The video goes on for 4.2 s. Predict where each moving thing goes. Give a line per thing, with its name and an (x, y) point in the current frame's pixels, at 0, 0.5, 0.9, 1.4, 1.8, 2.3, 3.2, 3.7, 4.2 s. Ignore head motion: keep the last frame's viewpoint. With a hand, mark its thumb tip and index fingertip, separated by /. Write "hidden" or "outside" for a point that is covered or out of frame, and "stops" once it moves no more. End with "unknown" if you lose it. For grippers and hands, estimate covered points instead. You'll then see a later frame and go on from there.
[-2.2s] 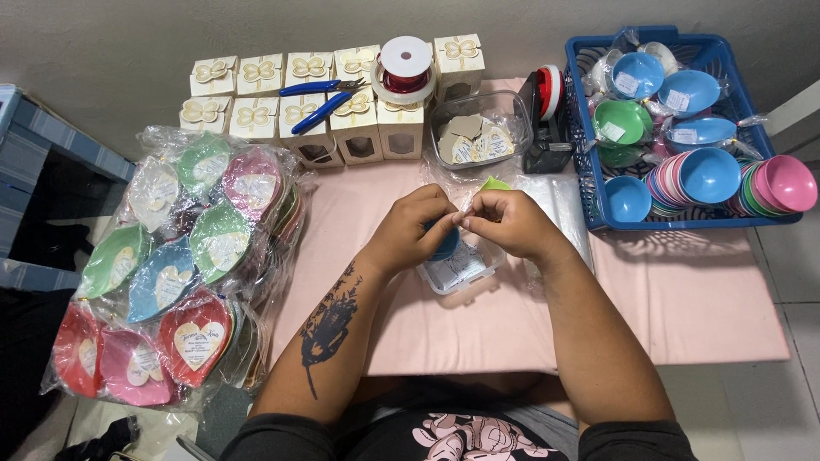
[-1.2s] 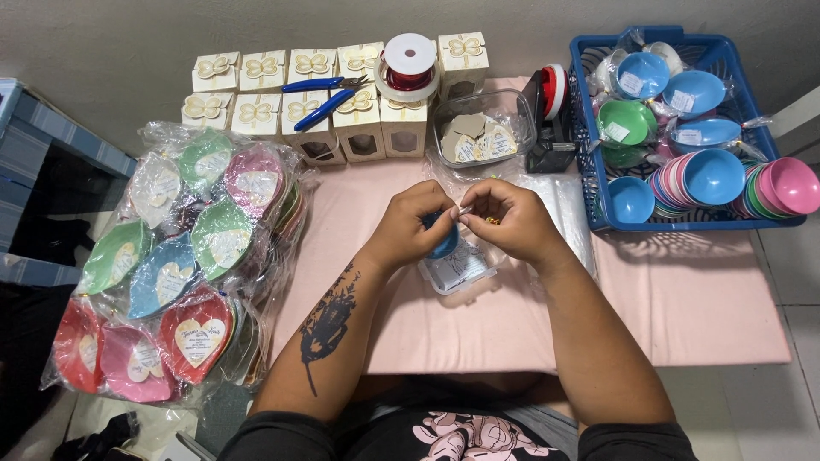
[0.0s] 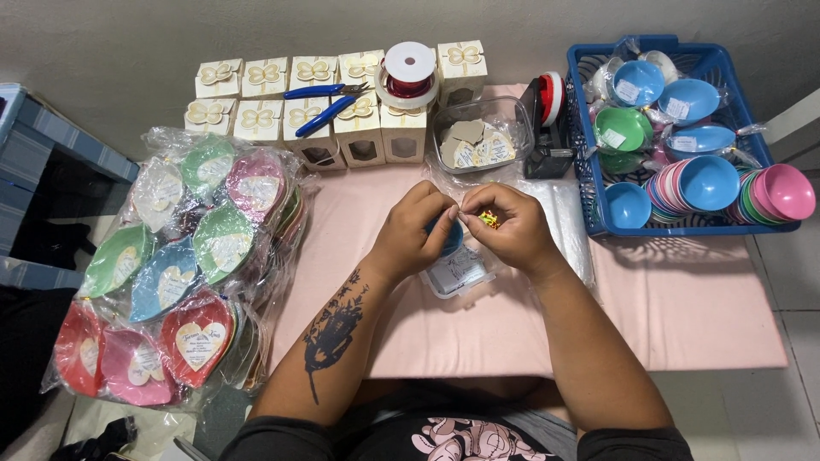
left hand: (454, 206)/(455, 214) (454, 208)/(455, 193) (461, 208)/(468, 200) (461, 209)/(460, 199) (462, 216)/(459, 205) (459, 217)/(459, 213) (460, 208)/(456, 204) stops
right hand: (461, 216)/(464, 210) (465, 216)/(470, 208) (471, 204)/(479, 196) (469, 204)/(480, 201) (466, 207)/(473, 204) (464, 205)/(467, 203) stops

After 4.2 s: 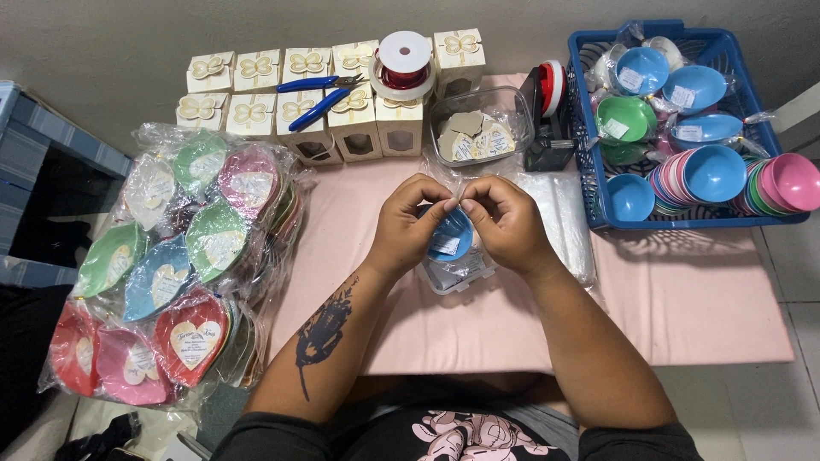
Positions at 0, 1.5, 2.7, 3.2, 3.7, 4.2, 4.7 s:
blue bowl in clear labeled wrapper: (450, 237) hidden (447, 223) (449, 221) (450, 234) (444, 236) (460, 198)
left hand: (455, 200)/(452, 200) (450, 197)/(452, 198) (450, 196)/(455, 186) (452, 195)/(453, 196) (456, 205)/(454, 205) (452, 200)/(456, 193) (433, 189)/(444, 186)
right hand: (465, 199)/(464, 201) (462, 195)/(463, 197) (466, 196)/(464, 196) (470, 193)/(466, 195) (476, 188)/(470, 194) (460, 201)/(462, 198) (492, 177)/(492, 181)

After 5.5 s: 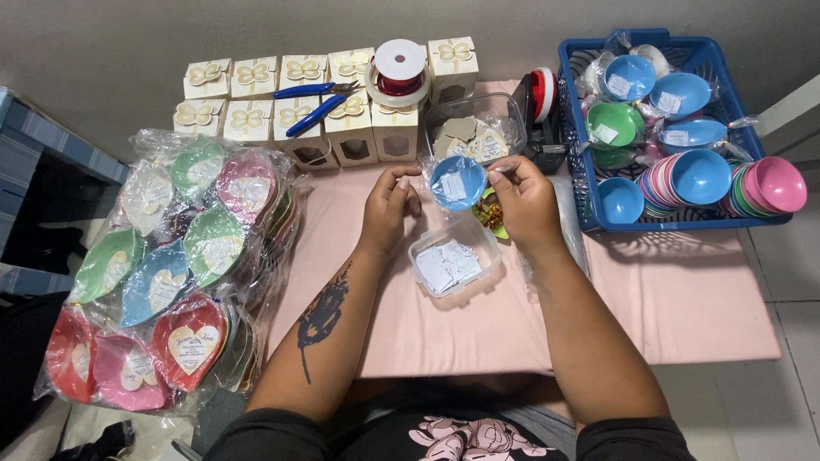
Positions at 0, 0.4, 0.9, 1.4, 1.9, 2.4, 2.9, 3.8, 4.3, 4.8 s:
blue bowl in clear labeled wrapper: (457, 183) (465, 189) (593, 142) (676, 62) (646, 80) stops
left hand: (403, 180)/(418, 174) (411, 181)/(426, 180) (419, 184)/(430, 186) (423, 185)/(431, 190) (430, 192)/(438, 191) (434, 200)/(440, 201) (522, 288)/(522, 285) (534, 296)/(539, 278) (530, 303)/(531, 289) (529, 306)/(531, 290)
right hand: (494, 172)/(492, 168) (502, 171)/(498, 170) (645, 149)/(653, 144) (706, 78)/(716, 82) (559, 188)/(554, 183) (556, 297)/(554, 295) (554, 295)/(553, 274) (556, 269)/(553, 256) (564, 261)/(554, 266) (555, 261)/(559, 272)

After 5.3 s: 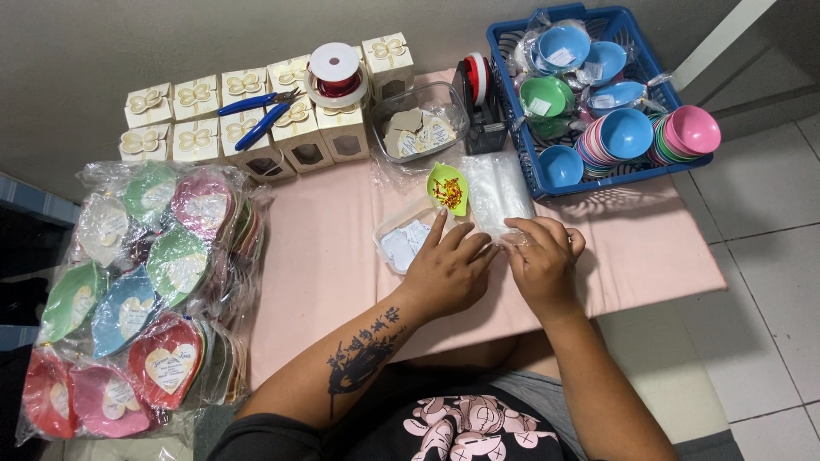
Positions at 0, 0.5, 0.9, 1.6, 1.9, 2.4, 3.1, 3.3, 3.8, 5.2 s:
small blue bowl: (560, 166) (560, 166) (560, 166) (560, 166) (560, 166) (560, 166) (560, 166) (541, 174) (534, 134) (407, 189)
clear plastic bag: (501, 218) (506, 229) (548, 270) (425, 220) (422, 219) (390, 191) (386, 195) (388, 194) (381, 194) (358, 174)
left hand: (484, 271)/(493, 252) (478, 269)/(491, 247) (478, 270)/(490, 248) (410, 207)/(425, 216) (419, 215)/(430, 215) (394, 203)/(396, 187) (384, 199)/(397, 204) (387, 200)/(400, 205) (378, 200)/(391, 202) (388, 198)/(377, 170)
right hand: (502, 238)/(508, 242) (519, 258)/(516, 259) (607, 262)/(599, 269) (436, 221)/(442, 190) (414, 173)/(409, 182) (432, 171)/(422, 183) (554, 152)/(547, 142) (553, 159)/(546, 154) (567, 121)/(565, 118) (439, 167)/(439, 167)

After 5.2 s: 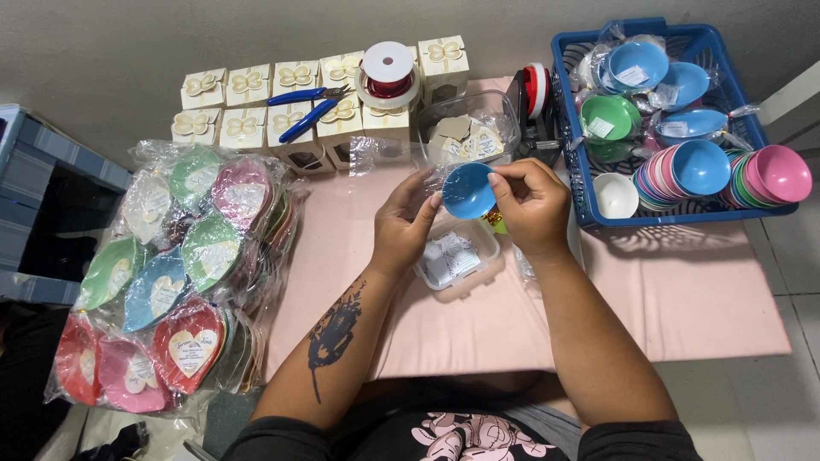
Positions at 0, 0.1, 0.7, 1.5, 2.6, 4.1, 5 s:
small blue bowl: (469, 191) (467, 192) (459, 186) (453, 190) (456, 202) (443, 200) (439, 196)
clear plastic bag: (410, 169) (411, 166) (405, 170) (430, 171) (417, 164) (417, 170) (422, 170)
left hand: (437, 197)/(429, 167) (443, 198)/(435, 169) (452, 204)/(423, 162) (425, 200)/(435, 164) (456, 209)/(446, 178) (442, 197)/(441, 174) (426, 188)/(428, 170)
right hand: (494, 171)/(494, 171) (493, 173)/(493, 173) (486, 179)/(492, 175) (487, 191)/(485, 193) (484, 188)/(481, 180) (467, 204)/(467, 182) (465, 197)/(474, 193)

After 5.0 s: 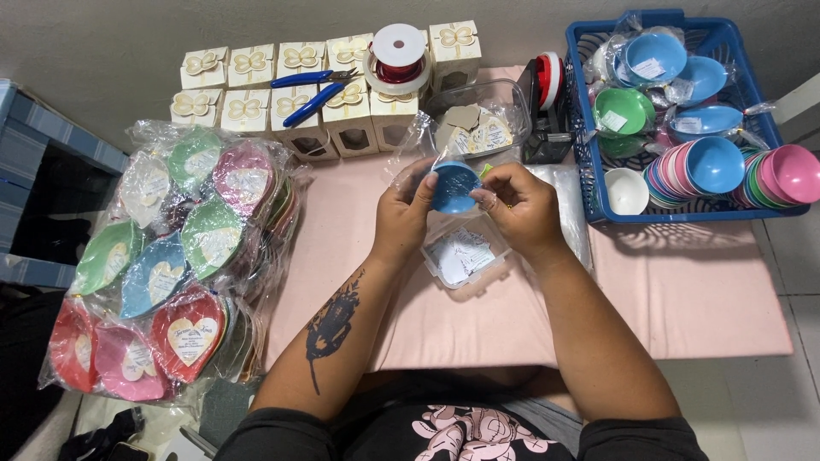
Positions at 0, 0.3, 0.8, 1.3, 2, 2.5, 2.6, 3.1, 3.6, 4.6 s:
small blue bowl: (452, 187) (447, 185) (445, 186) (447, 188) (470, 171) (461, 178) (460, 179) (452, 180) (448, 186) (416, 174)
clear plastic bag: (429, 160) (426, 162) (432, 165) (432, 168) (450, 161) (451, 172) (451, 172) (458, 179) (464, 180) (443, 156)
left hand: (433, 178)/(435, 160) (446, 182)/(434, 155) (442, 179)/(438, 168) (447, 180)/(439, 164) (423, 176)/(433, 157) (444, 181)/(428, 167) (446, 182)/(431, 161) (441, 179)/(435, 152) (447, 185)/(441, 157) (402, 172)/(402, 160)
right hand: (472, 189)/(482, 186) (484, 180)/(484, 181) (477, 183)/(488, 168) (483, 184)/(484, 172) (505, 165)/(506, 162) (491, 172)/(494, 169) (488, 174)/(491, 170) (495, 175)/(494, 169) (493, 173)/(499, 171) (481, 216)/(474, 211)

